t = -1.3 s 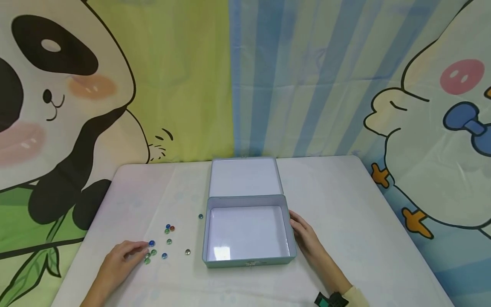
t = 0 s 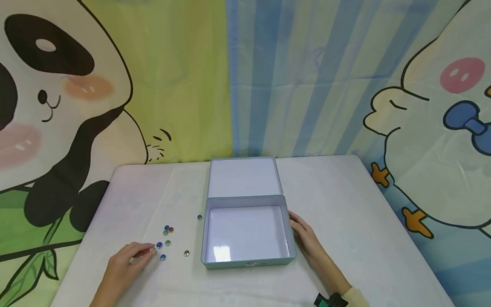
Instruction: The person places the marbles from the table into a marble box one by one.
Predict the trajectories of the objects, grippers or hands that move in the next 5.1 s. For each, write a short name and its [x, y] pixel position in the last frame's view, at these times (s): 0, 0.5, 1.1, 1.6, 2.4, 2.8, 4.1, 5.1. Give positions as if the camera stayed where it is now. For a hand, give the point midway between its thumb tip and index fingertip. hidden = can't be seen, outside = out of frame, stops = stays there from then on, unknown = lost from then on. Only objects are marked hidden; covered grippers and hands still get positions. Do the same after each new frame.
clear green glass marble: [153, 249] [187, 245] [228, 238] [255, 224] [274, 222] [275, 223] [216, 245] [216, 245]
left hand: [151, 251] [184, 249] [225, 243] [253, 227] [272, 226] [273, 227] [224, 233] [137, 255]

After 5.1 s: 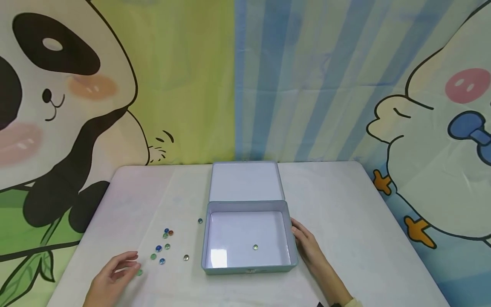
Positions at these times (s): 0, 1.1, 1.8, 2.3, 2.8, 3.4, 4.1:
green glass marble: [140, 273] [142, 271] [148, 265] [173, 267] [184, 263] [207, 255] [235, 233]
left hand: [136, 258] [139, 275] [147, 267] [174, 268] [185, 265] [207, 258] [235, 240]

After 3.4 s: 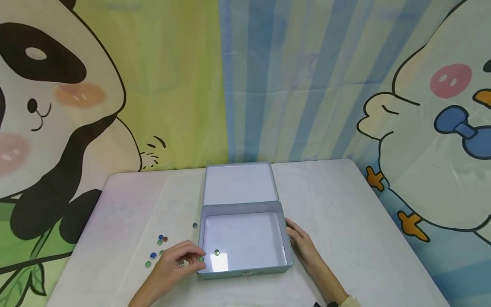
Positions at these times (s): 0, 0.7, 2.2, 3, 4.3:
green glass marble: [201, 259] [229, 236] [273, 228] stops
left hand: [202, 262] [229, 243] [273, 231] [275, 227] [146, 261]

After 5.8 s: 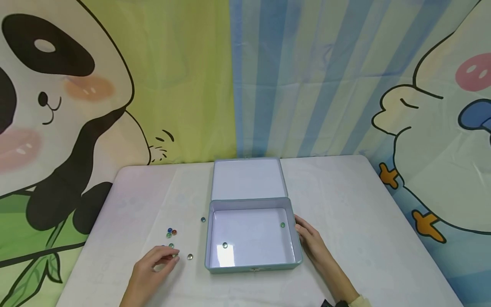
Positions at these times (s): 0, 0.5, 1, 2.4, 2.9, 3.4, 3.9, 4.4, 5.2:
green glass marble: [174, 255] [189, 255] [206, 253] [230, 231] [248, 216] [266, 220] [268, 226] [269, 226] [214, 247]
left hand: [175, 257] [188, 258] [204, 257] [229, 234] [248, 221] [266, 223] [266, 229] [266, 229] [219, 244]

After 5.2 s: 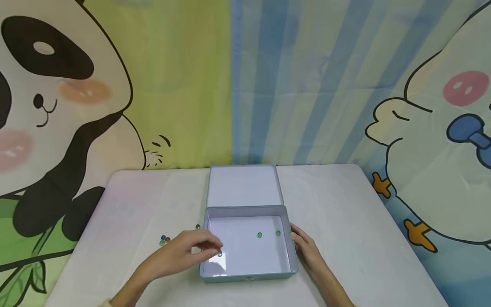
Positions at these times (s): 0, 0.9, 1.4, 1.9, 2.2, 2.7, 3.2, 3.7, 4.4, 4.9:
blue glass marble: [163, 237] [163, 237] [163, 237] [165, 235] [166, 234] [187, 234] [210, 243] [221, 244] [242, 238] [261, 231]
left hand: [216, 252] [154, 261] [159, 236] [162, 237] [163, 236] [185, 237] [208, 247] [219, 248] [241, 243] [260, 235]

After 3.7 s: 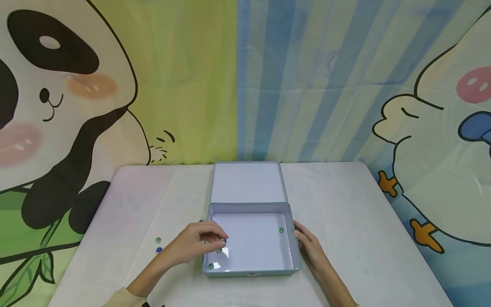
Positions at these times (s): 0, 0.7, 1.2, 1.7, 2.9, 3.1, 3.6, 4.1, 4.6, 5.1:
blue glass marble: [224, 240] [245, 235] [264, 229] [273, 229] [241, 261] stops
left hand: [222, 245] [244, 240] [263, 232] [270, 232] [233, 231] [197, 233] [164, 246] [169, 240] [179, 237] [180, 236]

